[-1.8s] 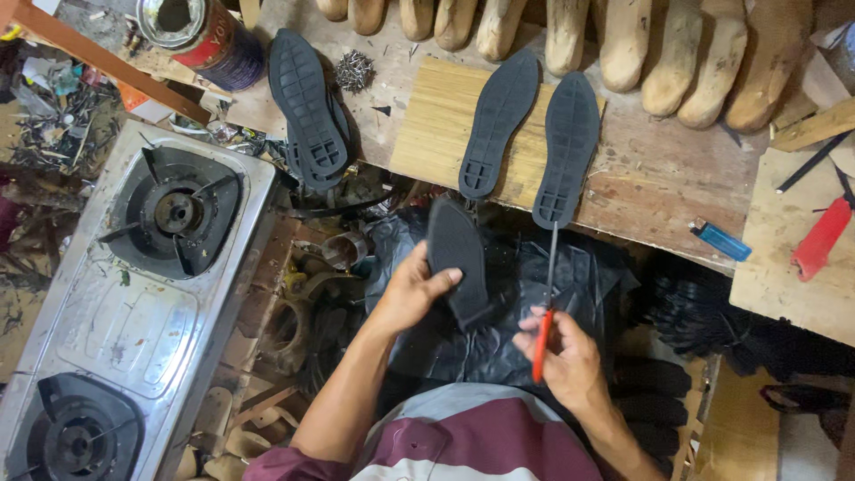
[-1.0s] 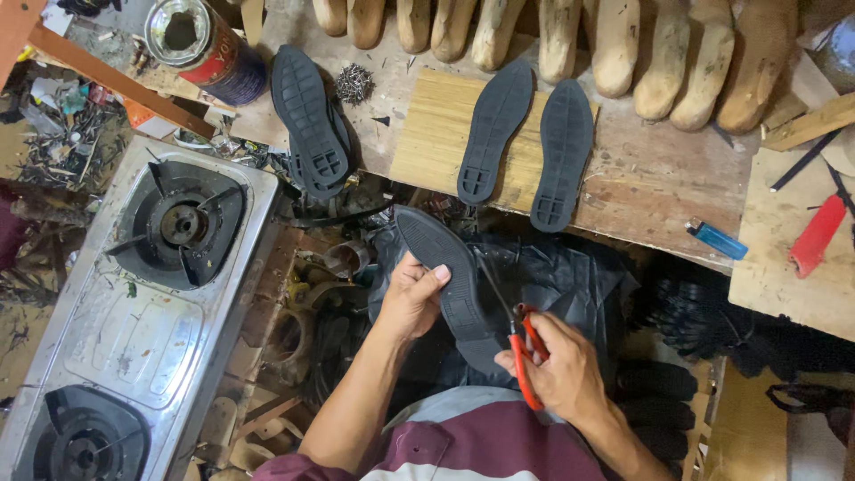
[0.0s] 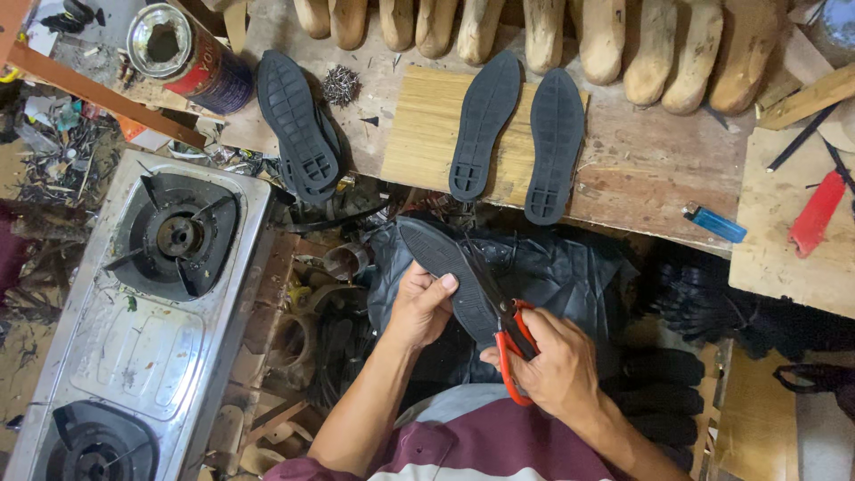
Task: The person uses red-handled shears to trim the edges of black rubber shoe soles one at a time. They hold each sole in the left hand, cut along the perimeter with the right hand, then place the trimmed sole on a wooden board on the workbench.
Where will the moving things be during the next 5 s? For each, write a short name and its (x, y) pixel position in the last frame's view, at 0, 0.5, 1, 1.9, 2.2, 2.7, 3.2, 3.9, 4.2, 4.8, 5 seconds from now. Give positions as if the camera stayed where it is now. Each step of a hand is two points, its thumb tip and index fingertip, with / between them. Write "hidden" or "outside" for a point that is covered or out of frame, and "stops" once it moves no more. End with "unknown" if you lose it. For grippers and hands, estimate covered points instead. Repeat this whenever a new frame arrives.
red-handled shears: (504, 325) (506, 326) (509, 323) (514, 328) (515, 327) (516, 324) (529, 311) (523, 322) (535, 326) (546, 341) (549, 348)
black rubber shoe sole: (457, 281) (457, 282) (459, 284) (465, 284) (467, 288) (466, 294) (454, 283) (458, 298) (448, 297) (444, 304) (445, 308)
left hand: (452, 280)/(451, 257) (452, 282)/(453, 260) (453, 290)/(456, 263) (445, 278)/(448, 259) (446, 277)/(450, 260) (452, 289)/(460, 270) (439, 278)/(449, 260) (447, 290)/(458, 275) (438, 294)/(450, 278) (437, 301)/(448, 286) (436, 308)/(448, 290)
right hand: (482, 354)/(514, 320) (486, 354)/(516, 331) (492, 356)/(518, 328) (496, 360)/(521, 331) (500, 358)/(526, 336) (503, 349)/(521, 324) (515, 352)/(524, 314) (503, 366)/(532, 321) (523, 377)/(547, 332) (542, 395)/(560, 348) (552, 396)/(574, 363)

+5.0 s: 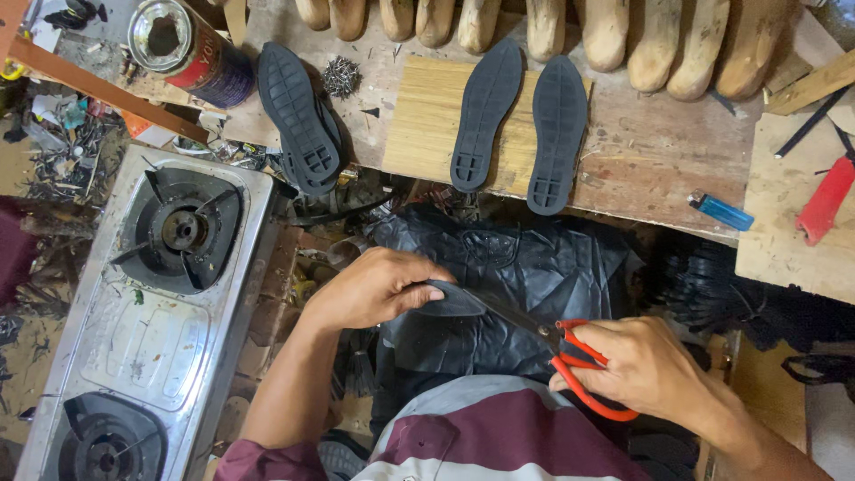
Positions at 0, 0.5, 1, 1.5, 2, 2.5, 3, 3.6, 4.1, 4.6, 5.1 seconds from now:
red-handled shears: (553, 338) (536, 289) (527, 297) (523, 321) (520, 322) (516, 319) (517, 320) (518, 321) (522, 325) (514, 323) (512, 322)
black rubber shoe sole: (448, 299) (493, 304) (434, 258) (401, 236) (398, 238) (400, 245) (402, 245) (407, 251) (414, 260) (431, 268) (442, 279)
left hand: (439, 298)/(450, 281) (482, 313)/(493, 281) (435, 272)/(427, 238) (413, 248)/(394, 212) (409, 252)/(389, 217) (413, 257)/(393, 222) (413, 258)/(393, 224) (419, 269)/(406, 238) (429, 280)/(424, 253) (436, 280)/(436, 256) (446, 290)/(445, 269)
right hand: (556, 386)/(578, 353) (517, 323)/(524, 305) (503, 329)/(516, 305) (506, 362)/(535, 324) (503, 363)/(534, 332) (501, 363)/(528, 314) (499, 362)/(528, 322) (504, 362)/(530, 331) (510, 367)/(534, 337) (502, 363)/(526, 328) (500, 365)/(521, 321)

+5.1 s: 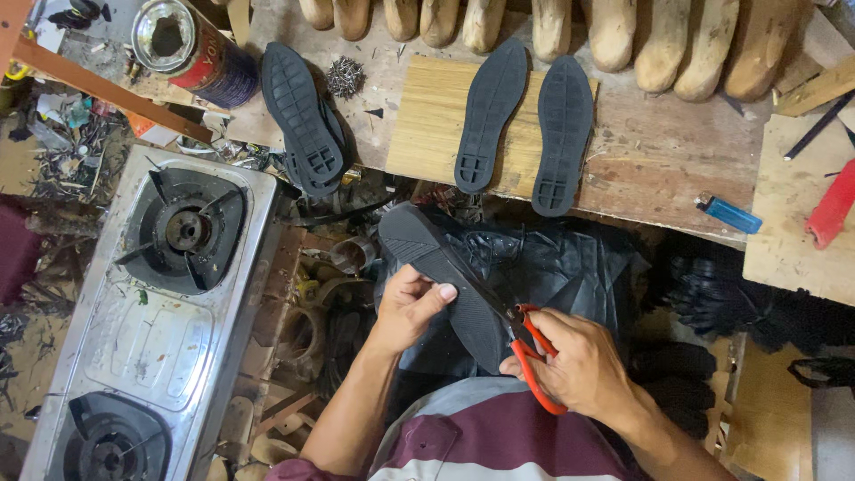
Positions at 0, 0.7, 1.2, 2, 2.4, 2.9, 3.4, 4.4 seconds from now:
red-handled shears: (516, 325) (513, 328) (521, 315) (537, 319) (555, 313) (534, 289) (547, 288) (581, 316)
black rubber shoe sole: (445, 281) (450, 288) (452, 265) (454, 284) (443, 270) (448, 295) (449, 303) (560, 125)
left hand: (450, 292)/(449, 271) (455, 296)/(454, 277) (424, 252)/(431, 228) (445, 294)/(457, 259) (438, 296)/(448, 231) (414, 244)/(470, 244) (434, 248)/(479, 260) (574, 196)/(563, 168)
right hand: (503, 368)/(524, 324) (501, 366)/(520, 344) (504, 347)/(522, 327) (528, 369)/(552, 324) (547, 357)/(583, 331) (525, 324)/(554, 289) (539, 321)/(566, 295) (555, 318)/(561, 315)

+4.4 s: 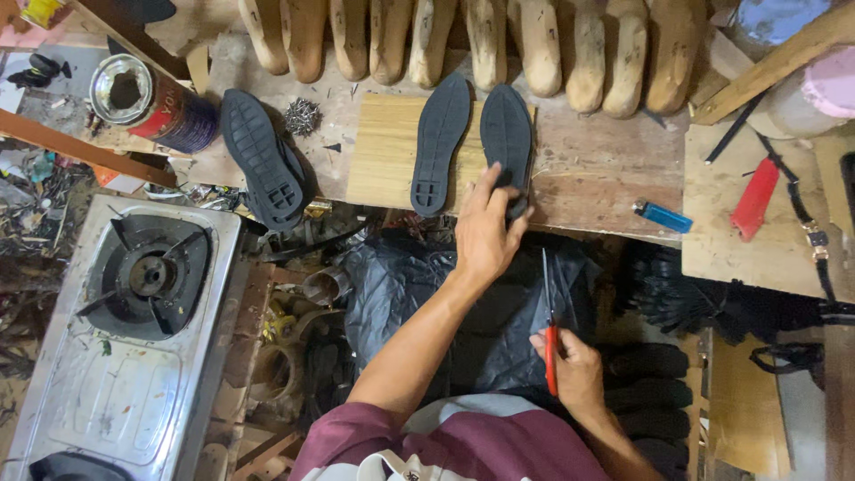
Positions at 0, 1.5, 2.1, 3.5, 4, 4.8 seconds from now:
red-handled shears: (550, 325) (530, 307) (524, 314) (493, 322) (500, 331) (507, 345)
black rubber shoe sole: (262, 156) (262, 156) (249, 144) (373, 258) (370, 256) (380, 259)
left hand: (529, 210)/(515, 186) outside (292, 161)/(258, 147) (400, 279)/(399, 259) (404, 280)/(402, 259) (409, 297)/(402, 266)
right hand: (526, 329)/(532, 326) (508, 320)/(520, 310) (507, 334)/(515, 321) (480, 353)/(499, 317) (488, 362)/(509, 332) (499, 384)/(522, 355)

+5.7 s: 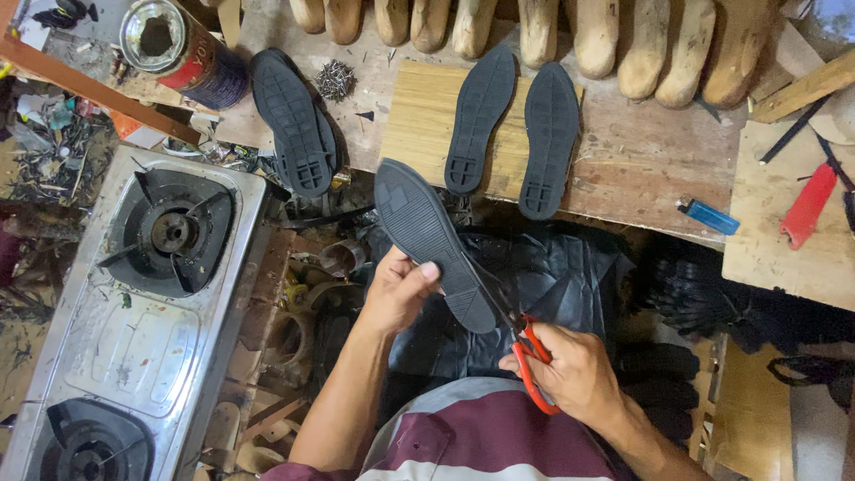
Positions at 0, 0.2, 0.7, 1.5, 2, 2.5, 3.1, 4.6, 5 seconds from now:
red-handled shears: (517, 330) (516, 329) (518, 331) (519, 340) (522, 323) (515, 320) (520, 325) (529, 325) (532, 320)
black rubber shoe sole: (432, 244) (426, 242) (432, 248) (434, 254) (465, 270) (461, 264) (455, 277) (449, 286) (444, 296)
left hand: (437, 270)/(436, 242) (434, 260)/(438, 238) (448, 264)/(448, 241) (448, 272)/(448, 251) (473, 293)/(476, 269) (451, 265)/(455, 242) (447, 282)/(454, 252) (437, 283)/(451, 264) (437, 294)/(449, 279)
right hand: (505, 364)/(527, 347) (506, 355)/(522, 345) (509, 359)/(524, 340) (509, 370)/(513, 349) (506, 344)/(521, 341) (497, 345)/(523, 323) (504, 355)/(531, 336) (518, 363)/(520, 327) (521, 363)/(541, 322)

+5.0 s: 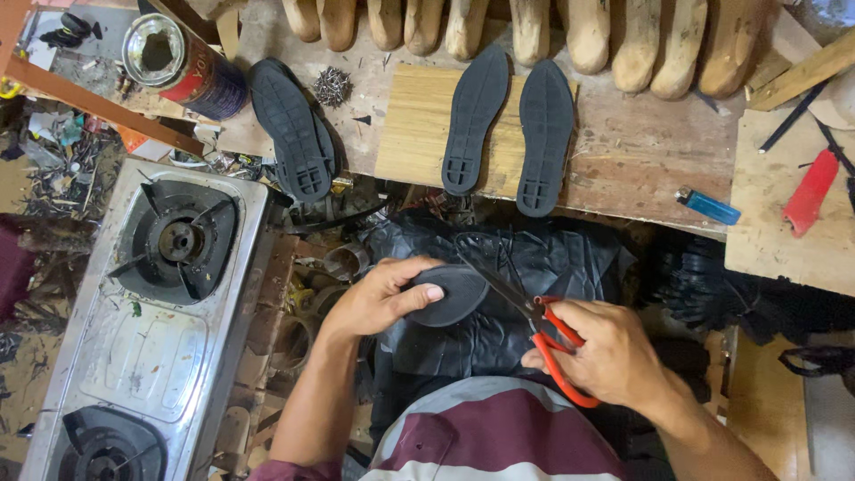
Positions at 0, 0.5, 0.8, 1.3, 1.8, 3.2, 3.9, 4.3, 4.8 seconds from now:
red-handled shears: (534, 317) (552, 343) (548, 335) (573, 331) (576, 256) (525, 338) (522, 336) (517, 333) (517, 341)
black rubber shoe sole: (446, 295) (442, 304) (447, 308) (450, 309) (511, 275) (402, 248) (420, 255) (437, 272) (438, 282)
left hand: (439, 294)/(451, 279) (434, 307)/(435, 295) (440, 310)/(440, 296) (443, 316)/(455, 293) (460, 349)/(501, 335) (405, 277)/(406, 243) (421, 282)/(419, 241) (433, 277)/(435, 257) (439, 271)/(441, 247)
right hand: (525, 359)/(543, 318) (549, 393)/(570, 352) (540, 384)/(563, 336) (559, 377)/(569, 336) (532, 294)/(537, 295) (519, 376)/(539, 351) (514, 375)/(539, 349) (508, 372)/(525, 331) (513, 372)/(509, 350)

